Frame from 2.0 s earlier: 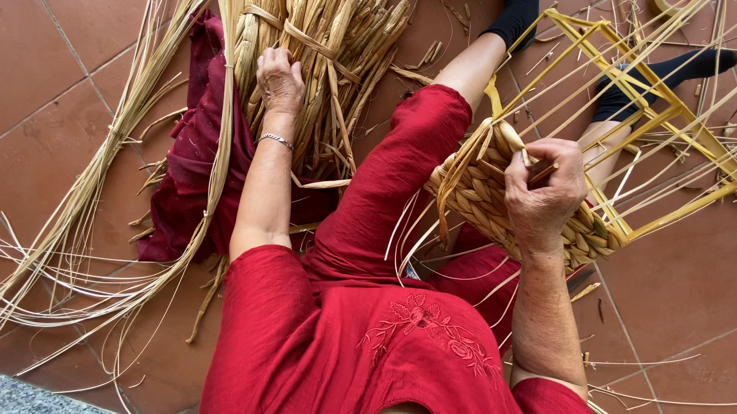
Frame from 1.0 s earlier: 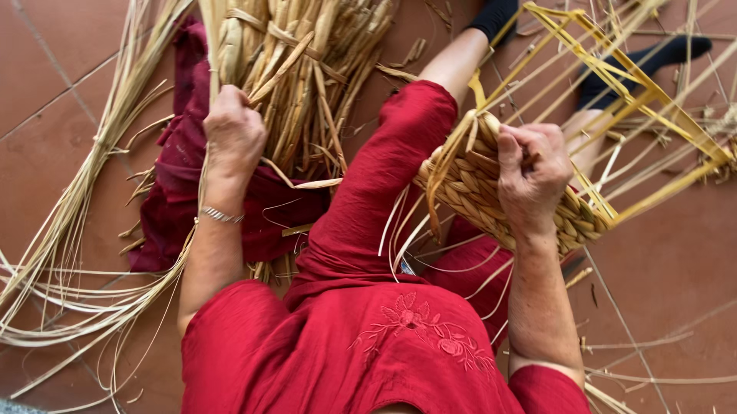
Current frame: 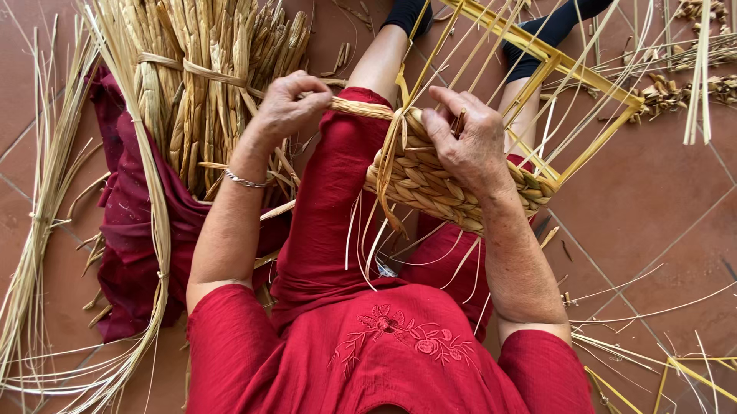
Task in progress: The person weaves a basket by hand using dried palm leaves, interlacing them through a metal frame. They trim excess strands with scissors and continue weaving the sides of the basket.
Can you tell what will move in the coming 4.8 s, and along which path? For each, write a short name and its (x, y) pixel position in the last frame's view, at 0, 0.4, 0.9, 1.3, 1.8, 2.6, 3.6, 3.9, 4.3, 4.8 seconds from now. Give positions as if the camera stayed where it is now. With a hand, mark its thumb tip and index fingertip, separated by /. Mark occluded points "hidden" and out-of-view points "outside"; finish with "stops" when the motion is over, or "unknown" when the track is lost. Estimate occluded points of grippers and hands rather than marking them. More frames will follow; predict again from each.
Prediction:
partly woven basket on yellow metal frame: (489, 127) (485, 125) (479, 152) (480, 127) (472, 134) (475, 131) (474, 137) stops
long dried palm leaf strand: (282, 115) (302, 130) (301, 132) (329, 113) (391, 107) (408, 101) (553, 149) (555, 164) (535, 164) (508, 143)
left hand: (325, 97)/(326, 100) (370, 101)/(371, 101) (372, 107)/(374, 105) (379, 116)/(378, 106) (382, 117)/(384, 105) (383, 109)/(391, 98) (375, 101)/(377, 93) (364, 105)/(382, 106) (381, 113)/(390, 99) (377, 126)/(403, 93)
right hand: (429, 116)/(432, 93) (430, 110)/(435, 96) (439, 111)/(444, 130) (437, 110)/(438, 111) (525, 111)/(523, 119) (455, 133)/(474, 63) outside/(702, 218) outside/(706, 255) outside/(728, 264) (652, 214)/outside

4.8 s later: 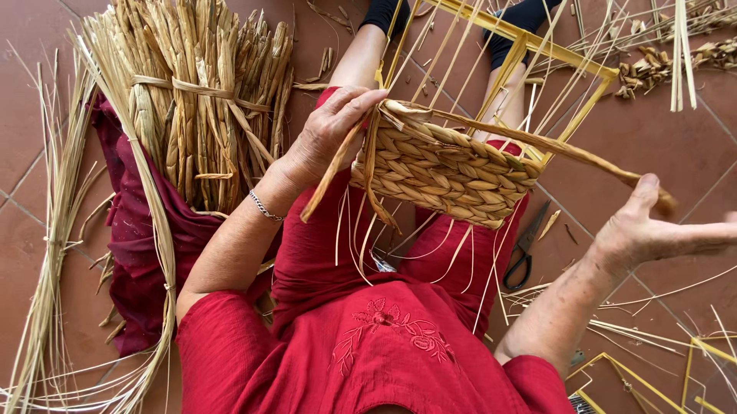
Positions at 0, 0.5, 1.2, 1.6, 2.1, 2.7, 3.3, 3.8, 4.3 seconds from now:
long dried palm leaf strand: (495, 129) (485, 141) (497, 146) (518, 129) (531, 129) (474, 124) (470, 128) (454, 132) (475, 110)
left hand: (364, 124)/(383, 89) (372, 122)/(377, 99) (407, 109)/(414, 77) (412, 120)/(413, 75) (415, 116)/(424, 87) (395, 119)/(383, 114) (412, 87)/(416, 79) (391, 108)/(422, 102) (416, 116)/(431, 109)
right hand: (654, 189)/outside (398, 136)/(412, 101) (436, 157)/(443, 105) (443, 100)/(456, 88) (462, 114)/(459, 114) (416, 105)/(443, 102) (404, 164)/(431, 134) (437, 139)/(440, 126) (447, 92)/(475, 95)

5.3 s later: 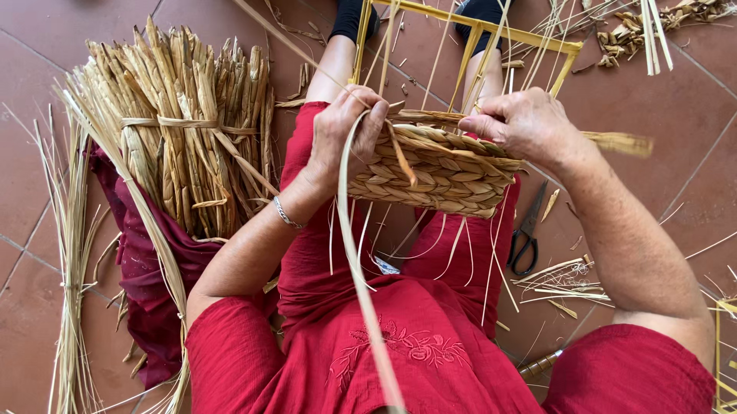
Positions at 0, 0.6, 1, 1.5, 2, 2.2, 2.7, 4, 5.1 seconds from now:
partly woven basket on yellow metal frame: (443, 121) (441, 116) (437, 120) (437, 121) (433, 125) (434, 123) (429, 125) (432, 126) (420, 126)
long dried palm leaf strand: (507, 129) (463, 135) (466, 145) (460, 145) (487, 140) (483, 141) (485, 127) (492, 142) (470, 153)
left hand: (381, 102)/(378, 99) (380, 138)/(377, 130) (390, 111)/(384, 107) (398, 101)/(387, 92) (387, 98)/(403, 76) (387, 103)/(397, 70) (387, 102)/(398, 97) (416, 125)/(407, 115) (397, 131)/(419, 113)
right hand: (464, 125)/(473, 129) (385, 115)/(406, 114) (392, 120)/(410, 124) (424, 141)/(437, 142) (433, 143)/(450, 138) (402, 160)/(422, 141) (433, 114)/(448, 110) (445, 119)/(467, 116) (468, 161)/(479, 153)

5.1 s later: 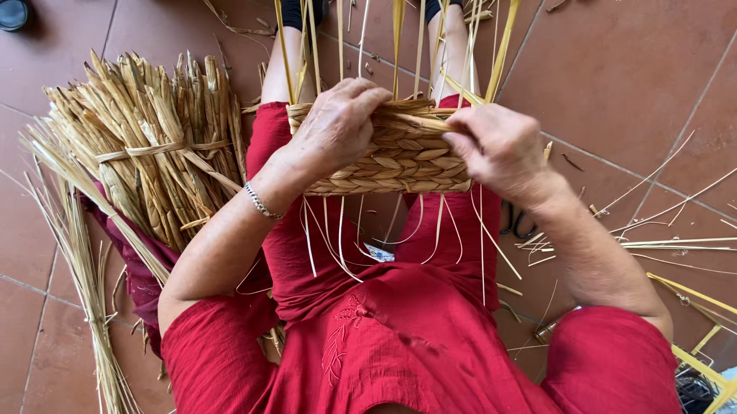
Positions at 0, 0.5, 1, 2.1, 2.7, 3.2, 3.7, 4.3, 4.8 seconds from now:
partly woven basket on yellow metal frame: (386, 106) (391, 103) (387, 106) (404, 94) (419, 82) (401, 107) (384, 115) stops
long dried palm leaf strand: (443, 124) (447, 9) (391, 48) (378, 21) (425, 38) (521, 137) (505, 132) (459, 120) (477, 68)
left hand: (366, 115)/(384, 92) (375, 80)/(364, 64) (384, 97)/(391, 95) (413, 84)/(400, 94) (426, 69)/(414, 80) (405, 87)/(400, 92) (392, 93)/(376, 94) (395, 91)/(407, 80) (399, 112)/(403, 105)
right hand: (442, 133)/(451, 123) (403, 78)/(406, 77) (404, 82)/(393, 62) (421, 65)/(419, 55) (447, 78)/(443, 61) (536, 135)/(511, 145) (556, 138)/(536, 136) (444, 142)/(453, 137) (458, 61)/(456, 54)

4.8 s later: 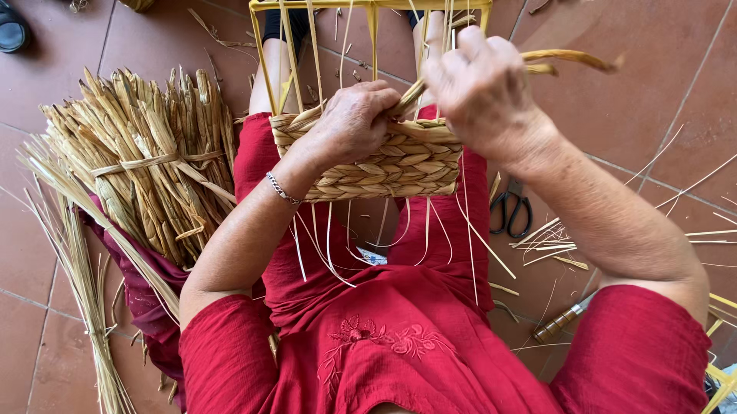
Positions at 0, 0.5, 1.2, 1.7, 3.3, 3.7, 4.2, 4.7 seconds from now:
partly woven basket on yellow metal frame: (368, 117) (368, 117) (379, 116) (392, 116) (366, 123) (362, 120) stops
long dried palm leaf strand: (461, 71) (431, 107) (444, 132) (457, 125) hidden hidden hidden hidden
long dried palm leaf strand: hidden hidden hidden hidden (624, 170) (508, 169) (504, 130) (507, 144)
left hand: (387, 117)/(391, 110) (393, 108)/(388, 98) (239, 68)/(244, 58) (199, 168)/(191, 172) (381, 119)/(375, 93) (376, 116)/(372, 110) (377, 116)/(368, 109) (380, 102)/(394, 84)
right hand: (440, 65)/(438, 58) (419, 101)/(441, 97) (476, 108)/(488, 120) (499, 109)/(504, 113) (677, 87)/(682, 89) (411, 113)/(421, 110) (385, 121)/(405, 122) (429, 155)/(446, 137)

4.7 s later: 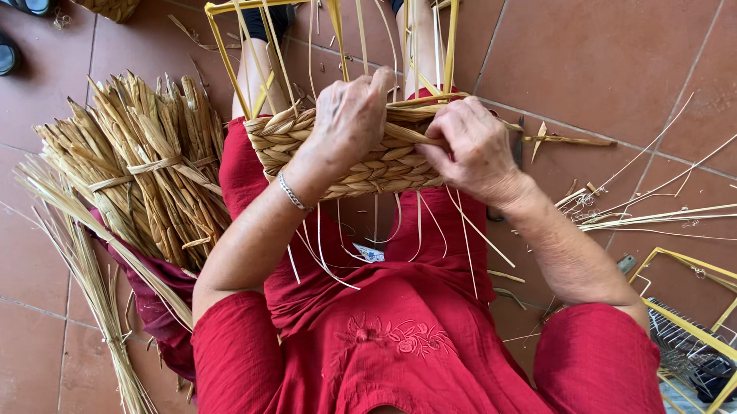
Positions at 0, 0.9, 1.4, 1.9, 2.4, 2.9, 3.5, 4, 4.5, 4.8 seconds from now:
partly woven basket on yellow metal frame: (346, 117) (341, 117) (339, 121) (335, 118) (337, 121) (333, 116) stops
long dried palm leaf strand: (501, 129) (480, 171) (478, 183) (497, 169) (470, 88) (508, 113) (481, 123) (474, 116) (462, 131) (470, 109)
left hand: (368, 95)/(382, 75) (405, 98)/(393, 87) (394, 83)/(378, 65) (401, 88)/(405, 82) (407, 131)/(404, 106) (406, 96)/(408, 88) (413, 119)/(410, 85) (403, 114)/(404, 101) (407, 88)/(402, 57) (408, 97)/(419, 67)
right hand: (420, 147)/(436, 127) (438, 94)/(453, 76) (428, 118)/(452, 112) (433, 147)/(440, 137) (441, 75)/(444, 66) (451, 98)/(460, 83) (432, 92)/(425, 89) (422, 98)/(442, 89) (432, 110)/(458, 106) (436, 156)/(455, 126)

